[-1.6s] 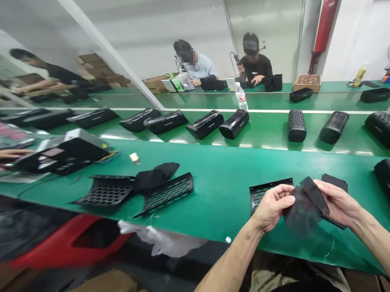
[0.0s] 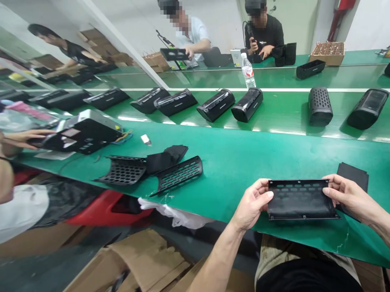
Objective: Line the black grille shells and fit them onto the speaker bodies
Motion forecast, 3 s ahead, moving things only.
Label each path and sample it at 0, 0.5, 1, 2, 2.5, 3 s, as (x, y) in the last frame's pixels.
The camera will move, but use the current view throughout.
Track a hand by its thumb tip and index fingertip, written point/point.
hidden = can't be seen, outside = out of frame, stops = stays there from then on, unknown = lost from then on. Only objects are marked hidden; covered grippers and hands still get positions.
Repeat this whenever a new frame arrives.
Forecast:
black perforated grille shell: (301, 200) (303, 204) (304, 204) (305, 205) (302, 208) (300, 208)
left hand: (277, 193)/(274, 183) (282, 199)/(278, 189) (283, 197)/(279, 188) (281, 198)/(279, 187) (260, 195)/(269, 184) (270, 195)/(273, 187)
right hand: (321, 188)/(321, 184) (329, 192)/(329, 195) (329, 195)/(332, 196) (330, 194)/(332, 194) (335, 197)/(328, 193) (330, 196)/(324, 194)

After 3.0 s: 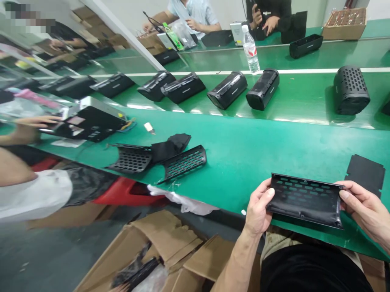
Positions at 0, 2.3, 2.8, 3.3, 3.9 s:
black perforated grille shell: (305, 200) (261, 223) (267, 215) (266, 247) (267, 222)
black fabric liner: (305, 202) (261, 225) (268, 217) (268, 245) hidden
black speaker body: hidden hidden hidden (295, 199) (289, 226)
left hand: (275, 189)/(278, 180) (230, 210)/(270, 187) (236, 212)/(284, 196) (247, 249)/(280, 198) (256, 248)/(284, 186)

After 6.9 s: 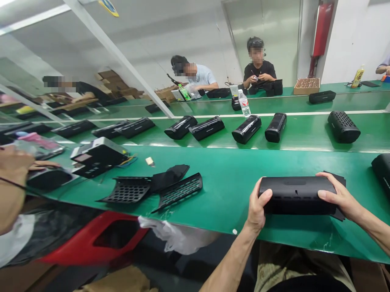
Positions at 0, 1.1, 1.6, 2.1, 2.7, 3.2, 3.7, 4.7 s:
black perforated grille shell: (299, 208) (304, 142) (311, 132) (320, 121) stops
black speaker body: (297, 195) (302, 147) (313, 135) (323, 125) stops
black perforated grille shell: (180, 192) (180, 192) (180, 192) (182, 188) (278, 189) stops
black fabric liner: hidden hidden hidden (317, 187) (331, 188) (337, 181) (318, 185) (281, 194)
left hand: (269, 189)/(267, 176) (254, 172)/(254, 161) (169, 218)/(177, 218) (184, 201)/(191, 201) (317, 225)/(324, 208) (339, 231)/(334, 207) (321, 209)/(313, 190) (261, 188)/(258, 185)
right hand: (319, 190)/(315, 177) (323, 144)/(317, 152) unknown

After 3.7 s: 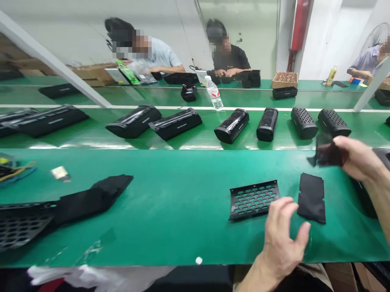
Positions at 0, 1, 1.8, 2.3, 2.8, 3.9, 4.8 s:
black perforated grille shell: (254, 200) (258, 201) (264, 223) (268, 230) stops
black fabric liner: (298, 189) (259, 203) (265, 225) (269, 233) stops
left hand: (303, 221)/(295, 200) (235, 200)/(232, 195) (239, 213)/(237, 210) (241, 221)/(241, 215) (241, 224)/(242, 214) (238, 231)/(241, 215) (237, 226)/(240, 215)

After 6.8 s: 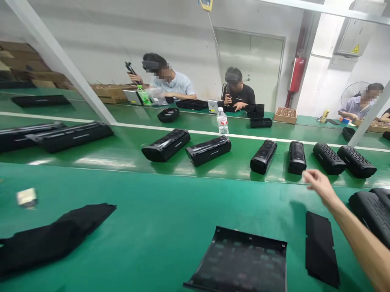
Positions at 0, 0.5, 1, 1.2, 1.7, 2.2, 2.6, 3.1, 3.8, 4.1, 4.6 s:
black perforated grille shell: hidden hidden outside outside (246, 275) (249, 259) (258, 250) (282, 264) (271, 250) (282, 273) (286, 253)
black speaker body: (297, 157) (306, 148) (293, 211) (280, 274) outside (259, 265) (268, 245) (281, 252) (270, 232) (280, 245) (286, 246)
right hand: (299, 176)/(301, 179) (306, 146)/(306, 147) unknown

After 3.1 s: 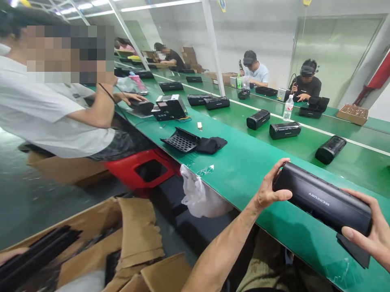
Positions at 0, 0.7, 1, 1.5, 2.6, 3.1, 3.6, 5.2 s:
black perforated grille shell: (317, 213) (311, 199) (316, 214) (319, 212) hidden hidden outside outside
black speaker body: (322, 200) (316, 186) (323, 197) (322, 207) hidden hidden outside outside
black perforated grille shell: (181, 140) (181, 140) (181, 140) (181, 140) (181, 140) (186, 147) (277, 186) (302, 198)
black fabric liner: hidden hidden hidden hidden hidden hidden (360, 225) outside
left hand: (291, 196)/(289, 160) (310, 212)/(295, 164) (302, 206)/(291, 169) (301, 189)/(296, 174) (225, 157)/(226, 159) (195, 152)/(187, 152) (271, 184)/(267, 194) (355, 267)/(355, 243)
right hand: (343, 221)/(349, 193) (342, 204)/(329, 173) (355, 219)/(365, 177) (353, 198)/(341, 199) unknown

